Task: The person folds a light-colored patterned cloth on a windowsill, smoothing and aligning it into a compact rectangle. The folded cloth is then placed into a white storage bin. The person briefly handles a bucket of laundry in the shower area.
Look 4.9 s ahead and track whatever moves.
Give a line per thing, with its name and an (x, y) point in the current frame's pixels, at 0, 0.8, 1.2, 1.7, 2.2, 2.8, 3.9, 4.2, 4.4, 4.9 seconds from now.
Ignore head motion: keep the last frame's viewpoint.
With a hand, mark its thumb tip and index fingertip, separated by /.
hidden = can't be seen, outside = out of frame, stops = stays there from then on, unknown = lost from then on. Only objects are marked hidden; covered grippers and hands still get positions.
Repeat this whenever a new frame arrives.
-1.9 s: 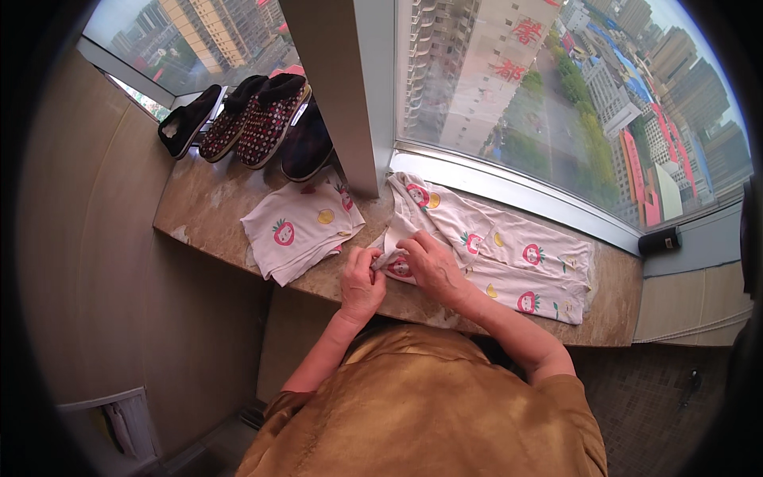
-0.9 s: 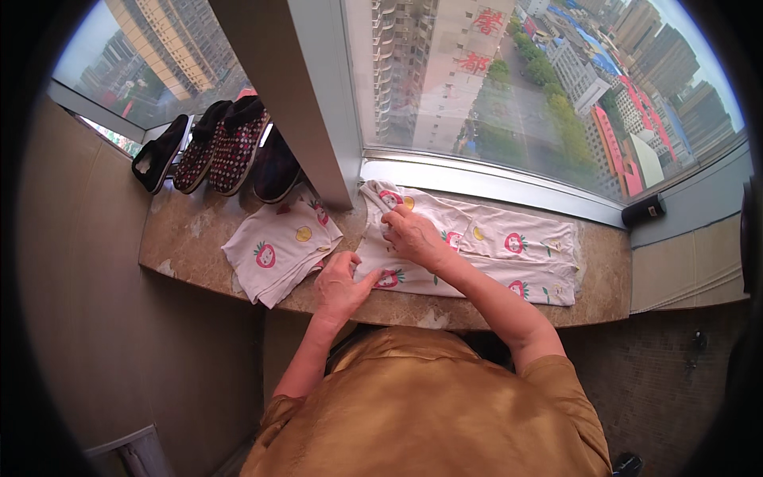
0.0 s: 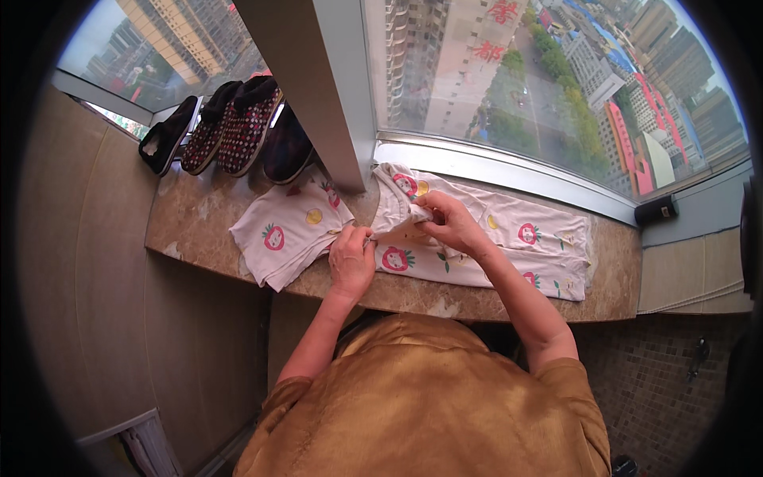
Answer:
pale pink fruit-print shirt: (483, 236) (483, 233) (491, 232) (502, 233) (484, 236) (497, 239) (490, 238) (475, 242) (491, 241) (481, 239)
left hand: (371, 244)/(369, 234) (393, 253)/(400, 245) (405, 253)/(411, 246) (418, 269)/(420, 242) (407, 260)/(415, 240) (416, 262)/(416, 238) (378, 244)/(357, 240) (364, 245)/(350, 244) (399, 239)/(388, 203) (461, 255)/(464, 216)
right hand: (421, 224)/(416, 209) (449, 252)/(443, 246) (436, 231)/(428, 227) (458, 229)/(455, 224) (437, 271)/(432, 264) (436, 229)/(445, 213) (450, 244)/(450, 225) (509, 237)/(522, 219) (566, 250)/(586, 246) (567, 250)/(577, 253)

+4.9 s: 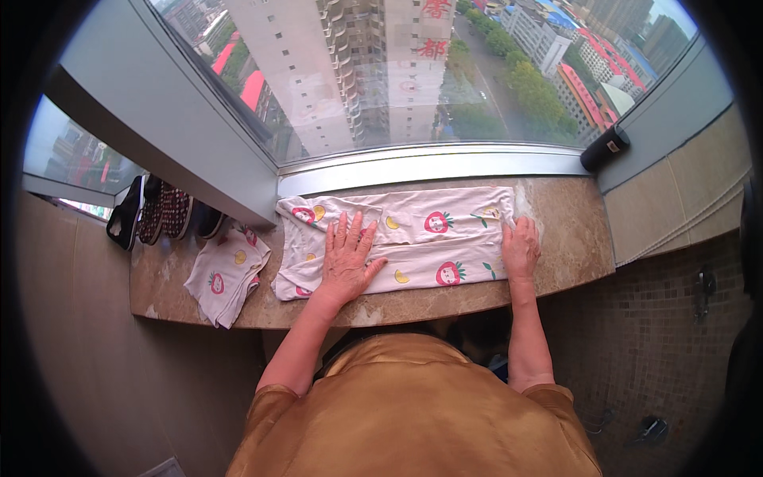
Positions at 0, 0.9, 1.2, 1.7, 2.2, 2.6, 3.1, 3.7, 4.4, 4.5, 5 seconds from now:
pale pink fruit-print shirt: (402, 240) (387, 245) (399, 247) (383, 238) (373, 243) (362, 253) (365, 249) (372, 256) (383, 255) stops
left hand: (383, 261)/(373, 223) (444, 238)/(432, 203) (470, 261)/(468, 227) (424, 285)/(412, 264) (416, 294)/(410, 268) (404, 298)/(417, 276) (400, 294)/(420, 281) (421, 305)/(428, 285) (441, 322)/(446, 294) (443, 323)/(447, 294) (416, 309)/(419, 285)
right hand: (506, 224)/(518, 223) (507, 235)/(503, 195) (472, 233)/(464, 179) (322, 262)/(317, 214) (317, 291)/(299, 252) (424, 300)/(415, 278) (424, 296)/(411, 280) (427, 210)/(423, 198) (436, 206)/(434, 193) (431, 213)/(428, 193) (407, 279)/(404, 238)

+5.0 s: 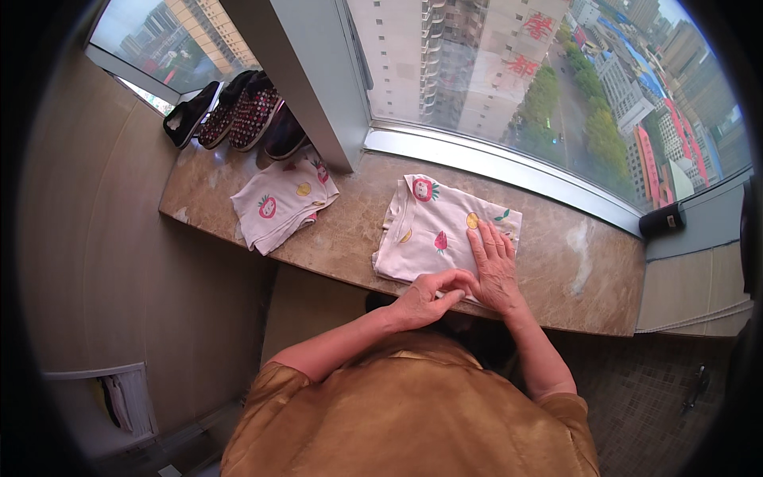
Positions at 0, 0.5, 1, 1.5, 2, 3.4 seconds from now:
pale pink fruit-print shirt: (446, 235) (446, 235) (446, 235) (448, 238) (446, 239) (377, 226)
left hand: (463, 300)/(472, 278) (392, 230)/(372, 193) (426, 219)/(415, 177) (416, 217)/(397, 200) (408, 215)/(394, 200) (360, 209)/(377, 205)
right hand: (460, 270)/(472, 229) (459, 269)/(474, 230) (477, 242)/(495, 214) (504, 243)/(521, 239) (503, 228)/(513, 223) (365, 298)/(353, 275)

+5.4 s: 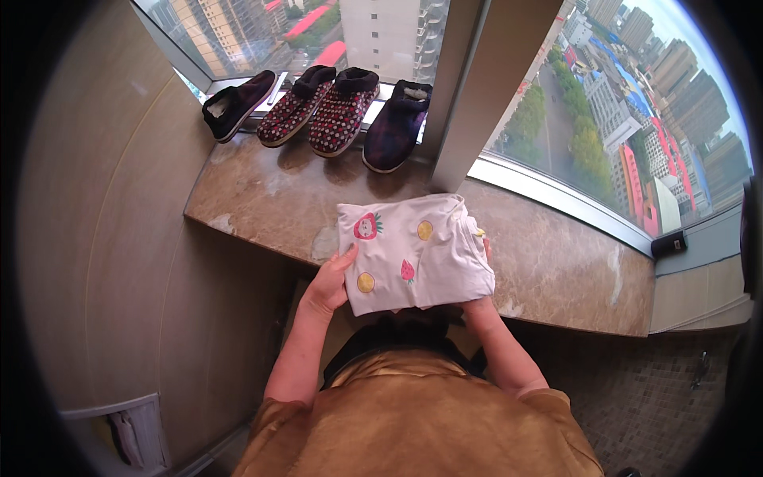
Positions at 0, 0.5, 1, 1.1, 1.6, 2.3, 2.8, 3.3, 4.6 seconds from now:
pale pink fruit-print shirt: (411, 254) (405, 247) (404, 249) (405, 249) (405, 254) (406, 255) (413, 251) (413, 257) (400, 280)
left hand: (354, 245)/(370, 237) (364, 256)/(362, 236) (365, 288)/(346, 251) (366, 291)/(345, 255) (384, 312)/(366, 288) (379, 286)/(389, 279) (347, 292)/(380, 279) (356, 284)/(377, 271) (374, 305)/(377, 297)
right hand: (439, 261)/(455, 233) (488, 245)/(490, 236) (475, 252)/(480, 252) (481, 252)/(485, 253) (451, 245)/(451, 222) (427, 259)/(423, 230) (389, 311)/(373, 299) (396, 326)/(381, 317) (422, 242)/(432, 234)

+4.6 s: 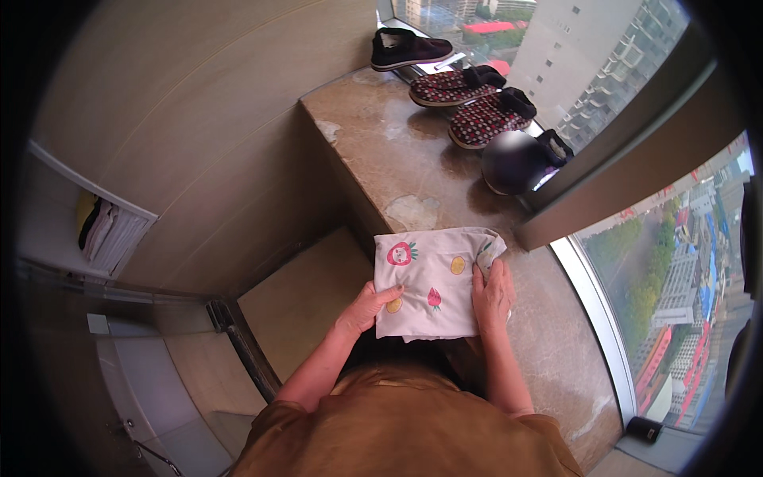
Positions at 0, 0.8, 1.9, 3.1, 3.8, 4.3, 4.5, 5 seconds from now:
pale pink fruit-print shirt: (436, 284) (309, 243) (132, 230) (102, 212) (100, 211) stops
pale pink fruit-print shorts: hidden (245, 274) (101, 247) (90, 200) stops
left hand: (401, 287)/(407, 283) (298, 293)/(320, 272) (104, 295)/(109, 274) (83, 216)/(88, 208) (85, 220)/(83, 207) (83, 234)/(75, 223) (72, 217)/(60, 206) (94, 202)/(94, 189)
right hand: (477, 267)/(490, 268) (335, 236)/(315, 230) (114, 239)/(117, 236) (106, 171)/(108, 163) (102, 181)/(102, 169) (111, 182)/(107, 168) (88, 184)/(83, 172) (96, 198)/(97, 183)

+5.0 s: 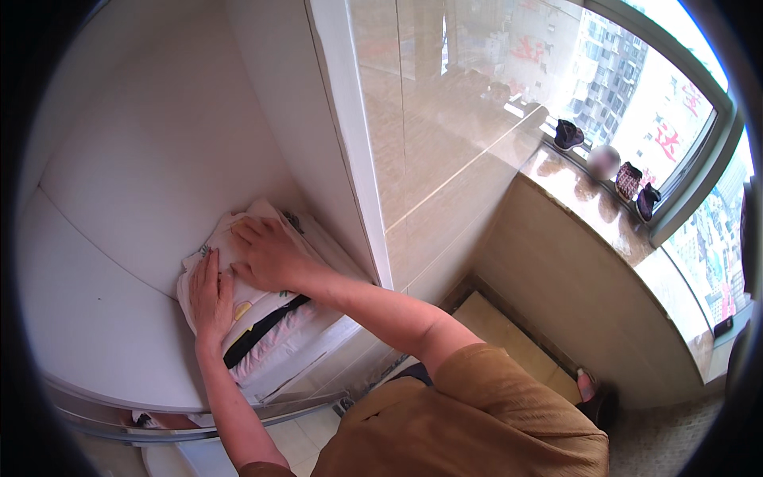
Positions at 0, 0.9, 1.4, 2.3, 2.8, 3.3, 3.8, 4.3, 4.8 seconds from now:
left hand: (225, 275)/(212, 252) (203, 346)/(188, 329) (261, 407)/(254, 400) (528, 308)/(532, 299) (599, 269)/(604, 262) (637, 284)/(644, 281) (660, 315)/(670, 313) (634, 405)/(636, 407) (612, 431)/(613, 433)
right hand: (236, 269)/(233, 241) (328, 320)/(310, 297) (394, 369)/(383, 362) (540, 313)/(539, 307) (627, 280)/(628, 275) (646, 305)/(647, 304) (635, 346)/(635, 346) (633, 411)/(634, 409) (612, 432)/(612, 431)

